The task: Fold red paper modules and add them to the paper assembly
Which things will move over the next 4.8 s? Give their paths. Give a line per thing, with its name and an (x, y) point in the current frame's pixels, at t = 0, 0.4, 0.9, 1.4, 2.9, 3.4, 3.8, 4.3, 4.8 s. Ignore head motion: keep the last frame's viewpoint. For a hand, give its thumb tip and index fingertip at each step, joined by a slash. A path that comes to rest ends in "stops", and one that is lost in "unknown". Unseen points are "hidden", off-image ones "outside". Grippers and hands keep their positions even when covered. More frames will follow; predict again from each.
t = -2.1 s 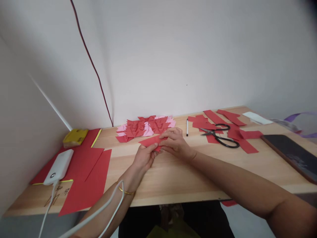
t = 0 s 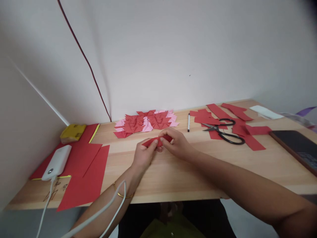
left hand: (158, 140)/(160, 143) (158, 141)/(160, 144) (161, 142)/(161, 147) (161, 143)/(159, 143) (160, 143)/(160, 142) (159, 142)/(160, 142) (158, 140)/(160, 145) (166, 147)/(164, 148) (159, 142)/(158, 141)

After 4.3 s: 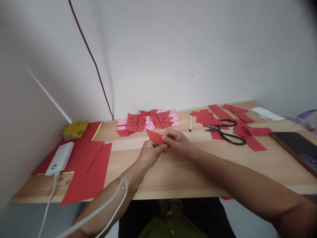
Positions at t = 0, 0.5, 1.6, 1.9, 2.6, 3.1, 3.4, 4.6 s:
folded red paper piece: (157, 138) (158, 136) (161, 136) (160, 136) (151, 132) (154, 131) stops
left hand: (168, 146)/(167, 146) (162, 140)/(160, 139) (160, 140)/(162, 138) (163, 142)/(162, 139) (150, 135)/(148, 137) (155, 132)/(154, 133) (153, 133)/(154, 134) (153, 134)/(153, 132)
right hand: (162, 137)/(165, 141) (161, 141)/(161, 141) (167, 143)/(164, 138) (164, 142)/(163, 139) (164, 134)/(164, 137) (154, 136)/(154, 137) (155, 136)/(154, 139) (155, 134)/(154, 135)

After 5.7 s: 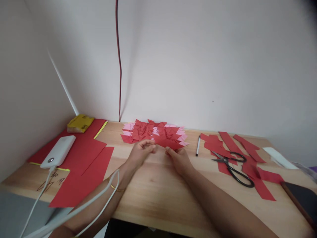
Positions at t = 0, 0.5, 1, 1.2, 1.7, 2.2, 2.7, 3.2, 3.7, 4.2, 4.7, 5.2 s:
folded red paper piece: (166, 142) (159, 144) (156, 144) (155, 147) (158, 148) (156, 146) (157, 147) (157, 149) (159, 150) stops
left hand: (155, 146)/(154, 144) (156, 147)/(154, 148) (158, 148)/(156, 147) (159, 150)/(158, 147) (160, 150)/(162, 146) (157, 147)/(156, 145) (158, 150)/(157, 146) (160, 155)/(158, 151) (159, 157)/(160, 150) (160, 156)/(160, 152) stops
right hand: (167, 147)/(168, 153) (165, 149)/(166, 154) (177, 144)/(176, 145) (170, 150)/(168, 149) (166, 152)/(164, 152) (162, 158)/(158, 153) (161, 158)/(159, 155) (163, 156)/(160, 154) (161, 157)/(160, 159) (160, 156)/(162, 155) stops

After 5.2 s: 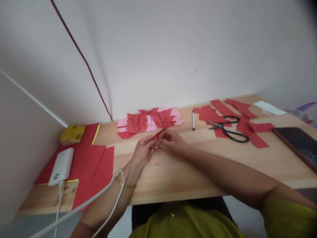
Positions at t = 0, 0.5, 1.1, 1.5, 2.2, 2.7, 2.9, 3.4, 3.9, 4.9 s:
left hand: (158, 140)/(157, 140) (158, 142)/(158, 140) (158, 141)/(157, 141) (159, 141)/(158, 143) (157, 142)/(156, 143) (156, 138)/(157, 136) (155, 136)/(157, 133) (154, 139)/(158, 140) (159, 140)/(160, 141) (159, 140)/(158, 138)

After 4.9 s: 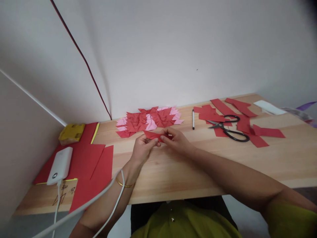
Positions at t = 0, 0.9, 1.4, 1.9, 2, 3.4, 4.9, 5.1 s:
left hand: (158, 139)/(158, 137) (159, 139)/(157, 137) (160, 140)/(159, 138) (160, 140)/(159, 138) (160, 140)/(159, 139) (165, 144)/(164, 147) (159, 139)/(157, 138) (159, 139)/(157, 140)
right hand: (163, 137)/(160, 137) (163, 137)/(162, 139) (163, 138)/(161, 136) (163, 137)/(163, 139) (163, 137)/(162, 139) (160, 137)/(163, 139) (161, 139)/(163, 140) (161, 141)/(163, 143)

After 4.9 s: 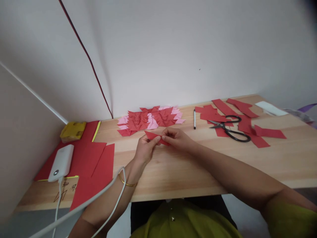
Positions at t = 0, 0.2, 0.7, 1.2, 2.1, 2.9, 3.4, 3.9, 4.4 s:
right hand: (162, 137)/(164, 139) (163, 139)/(165, 142) (166, 140)/(166, 141) (163, 139)/(166, 140) (163, 137)/(164, 139) (161, 140)/(161, 138) (163, 141)/(161, 141) (162, 142)/(162, 144) (166, 143)/(161, 143)

